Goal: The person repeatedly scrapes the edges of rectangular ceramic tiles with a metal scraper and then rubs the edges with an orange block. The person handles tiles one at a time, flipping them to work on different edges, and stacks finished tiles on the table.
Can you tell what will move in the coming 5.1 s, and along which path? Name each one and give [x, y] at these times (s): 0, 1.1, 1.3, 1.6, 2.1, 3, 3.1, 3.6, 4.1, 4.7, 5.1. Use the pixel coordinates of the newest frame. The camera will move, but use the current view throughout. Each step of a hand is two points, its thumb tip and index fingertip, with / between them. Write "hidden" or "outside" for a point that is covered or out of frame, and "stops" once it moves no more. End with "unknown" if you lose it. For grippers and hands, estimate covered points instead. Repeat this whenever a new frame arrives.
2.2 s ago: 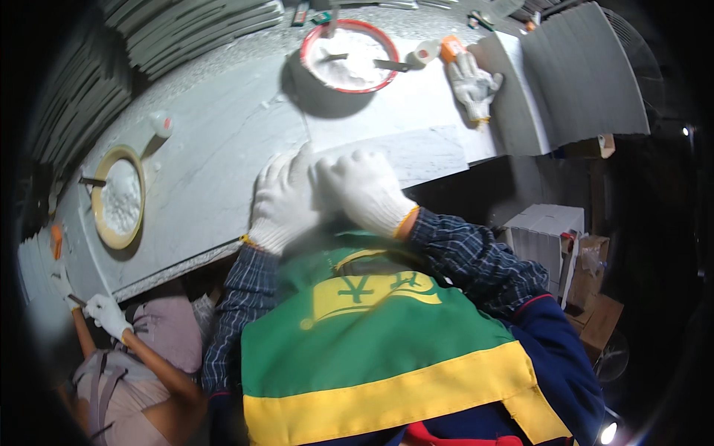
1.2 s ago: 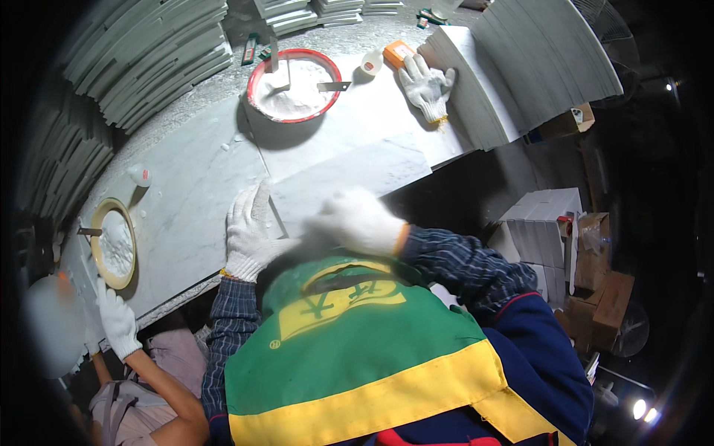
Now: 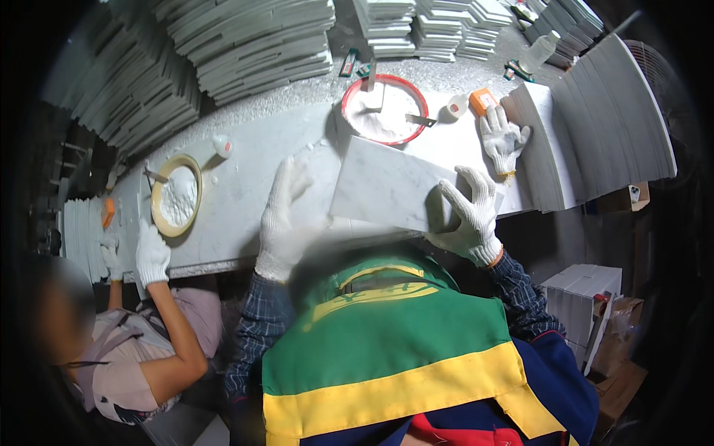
white marble-patterned tile: [411, 190] [551, 139] [548, 136] [545, 134] [547, 134] [383, 125] [378, 153] [352, 174] [334, 168] [318, 162] [320, 164]
left hand: [331, 223]/[295, 163] [317, 211]/[318, 203] [313, 212]/[317, 204] [305, 214]/[306, 208] [304, 216]/[303, 209] [355, 118]/[360, 119] [340, 131]/[343, 129] [294, 217]/[290, 200] [309, 191]/[322, 170] [309, 182]/[329, 173] [313, 185]/[325, 177]
right hand: [433, 228]/[442, 183] [537, 169]/[564, 149] [533, 165]/[560, 145] [531, 166]/[558, 147] [530, 168]/[557, 149] [418, 175]/[455, 124] [429, 147]/[414, 125] [426, 148]/[410, 143] [413, 164]/[398, 164] [397, 181]/[395, 175] [392, 171]/[385, 168]

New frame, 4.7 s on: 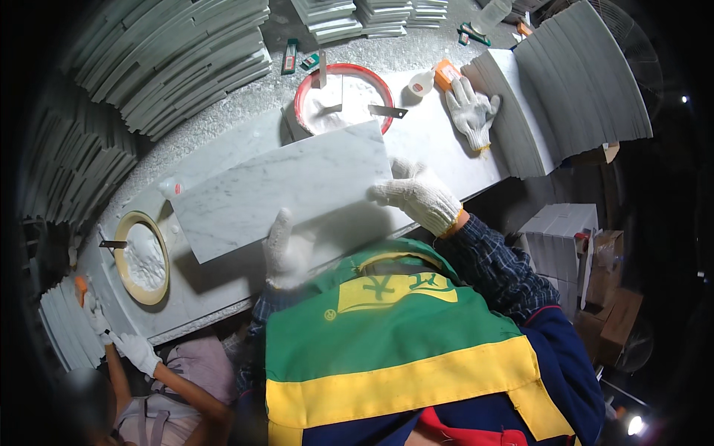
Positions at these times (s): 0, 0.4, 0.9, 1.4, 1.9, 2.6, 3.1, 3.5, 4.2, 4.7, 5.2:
white marble-patterned tile: [286, 187] [287, 187] [291, 185] [305, 172] [306, 178] [481, 118] [522, 99] [515, 97] [527, 104] stops
left hand: [279, 209]/[296, 189] [283, 207]/[292, 192] [290, 210]/[296, 192] [296, 199]/[301, 175] [321, 202]/[314, 179] [343, 219]/[334, 185] [291, 212]/[287, 201] [286, 212]/[284, 200] [261, 193]/[253, 183] [270, 194]/[263, 185] [275, 193]/[267, 183]
right hand: [375, 184]/[369, 175] [368, 175]/[357, 171] [376, 155]/[366, 158] [389, 170]/[367, 143] [418, 189]/[432, 120] [481, 186]/[502, 135] [513, 129]/[531, 105] [508, 130]/[525, 103] [490, 99]/[500, 69] outside outside

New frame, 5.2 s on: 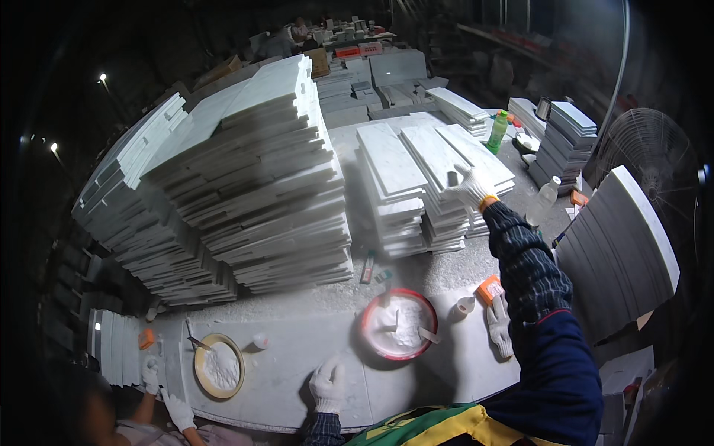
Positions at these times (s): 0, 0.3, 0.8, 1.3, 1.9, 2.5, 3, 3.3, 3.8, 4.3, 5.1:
white marble-patterned tile: [436, 156] [457, 175] [478, 192] [397, 377] [336, 376] stops
flat metal scraper blade: [428, 336] [428, 336] [428, 336] [428, 336] [428, 336] [426, 334] [431, 326] [422, 332] [421, 347] [408, 377] [429, 344]
left hand: [339, 366]/[335, 357] [341, 366]/[338, 358] [336, 362]/[334, 354] [397, 396]/[406, 371] [341, 384]/[352, 375] [344, 382]/[354, 373] [346, 383]/[359, 375] [344, 383]/[354, 374] [343, 381]/[355, 374] [342, 381]/[355, 372] [339, 381]/[361, 369]
right hand: [443, 195]/[456, 167] [483, 213]/[495, 189] [512, 222]/[505, 220] [476, 373]/[465, 358] [443, 371]/[436, 364] [438, 329]/[445, 313] [452, 326]/[445, 316] [440, 331]/[435, 322] [442, 347]/[436, 341] [435, 378]/[424, 371] [448, 350]/[443, 337]

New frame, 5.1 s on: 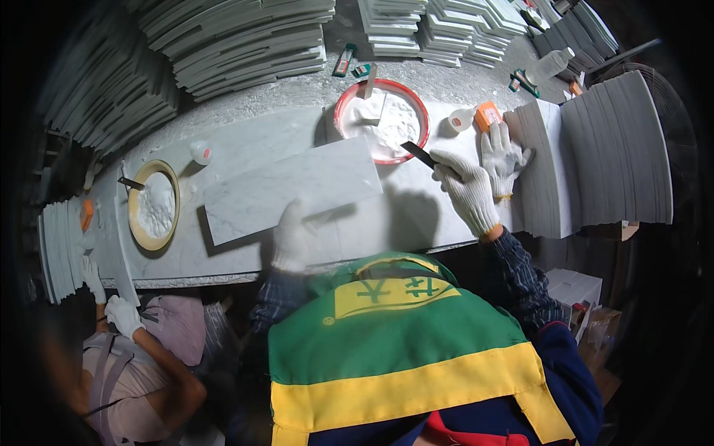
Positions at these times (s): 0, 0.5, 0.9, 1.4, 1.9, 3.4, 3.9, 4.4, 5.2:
flat metal scraper blade: [419, 154] [411, 152] [393, 170] [394, 170] [386, 178] [389, 180] [387, 177] [416, 146] [423, 150]
small white glue bottle: [460, 120] [460, 120] [460, 120] [460, 120] [460, 120] [460, 120] [460, 120] [460, 120] [474, 132]
left hand: [298, 199]/[325, 186] [298, 195]/[318, 183] [299, 189]/[314, 177] [300, 190]/[318, 180] [301, 188]/[320, 179] [299, 190]/[316, 180] [299, 190]/[316, 179] [296, 193]/[318, 180] [302, 196]/[313, 188]
right hand: [437, 170]/[430, 155] [429, 161]/[421, 152] [416, 180]/[407, 166] [416, 186]/[405, 169] [404, 197]/[394, 179] [413, 201]/[402, 182] [412, 198]/[400, 179] [425, 157]/[419, 151] [473, 136]/[475, 127]

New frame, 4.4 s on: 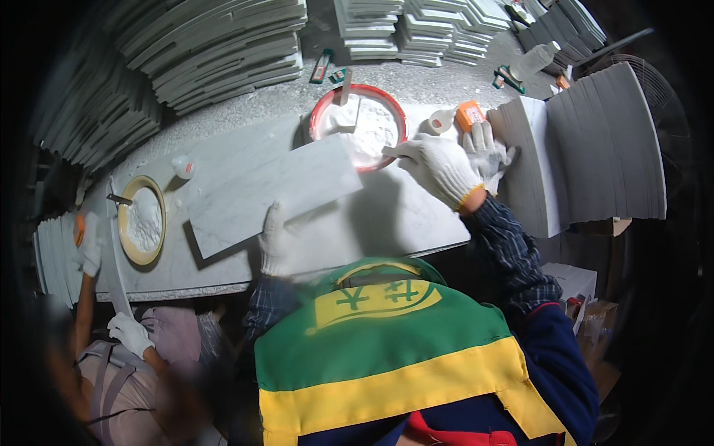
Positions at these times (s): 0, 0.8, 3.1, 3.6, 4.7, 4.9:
small white glue bottle: [442, 120] [455, 132] [383, 201] [382, 200] [444, 135] [440, 127]
right hand: [405, 162]/[398, 155] [454, 137]/[456, 128] [391, 214]/[386, 198] [390, 213]/[385, 198] [443, 141]/[451, 129] [437, 134]/[445, 125]

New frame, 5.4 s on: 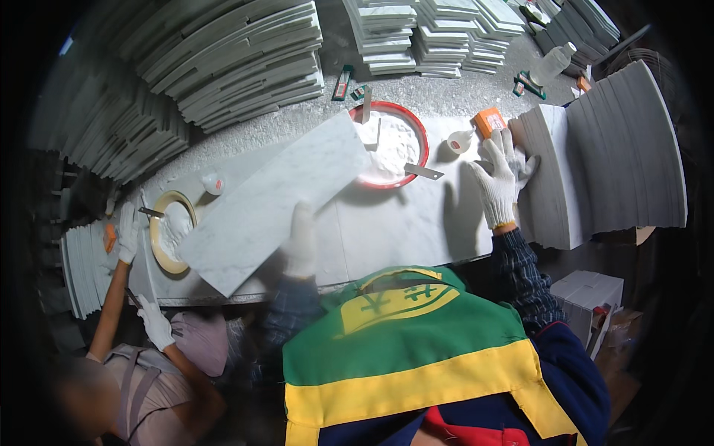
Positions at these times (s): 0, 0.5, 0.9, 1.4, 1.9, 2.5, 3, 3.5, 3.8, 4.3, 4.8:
white marble-patterned tile: [277, 201] [276, 211] [284, 211] [292, 219] [318, 248] [328, 260] stops
flat metal scraper blade: [424, 172] [420, 170] [418, 156] [412, 156] [438, 198] [433, 249] [426, 267] [391, 288] [417, 274] [409, 265] [400, 263]
left hand: [295, 205]/[291, 195] [314, 219]/[300, 203] [300, 215]/[296, 201] [294, 230]/[300, 208] [323, 262]/[335, 253] [321, 274]/[331, 279] [332, 281]/[337, 300] [392, 299]/[393, 294] [361, 278]/[348, 252] [366, 283]/[352, 227] [372, 281]/[354, 228]
right hand: [472, 163]/[484, 145] [429, 172]/[420, 164] [439, 162]/[433, 152] [437, 167]/[434, 153] [451, 218]/[449, 199] [447, 266]/[442, 250] [436, 282]/[437, 266] [398, 309]/[394, 275] [427, 291]/[426, 267] [423, 277]/[414, 254] [418, 271]/[406, 256]

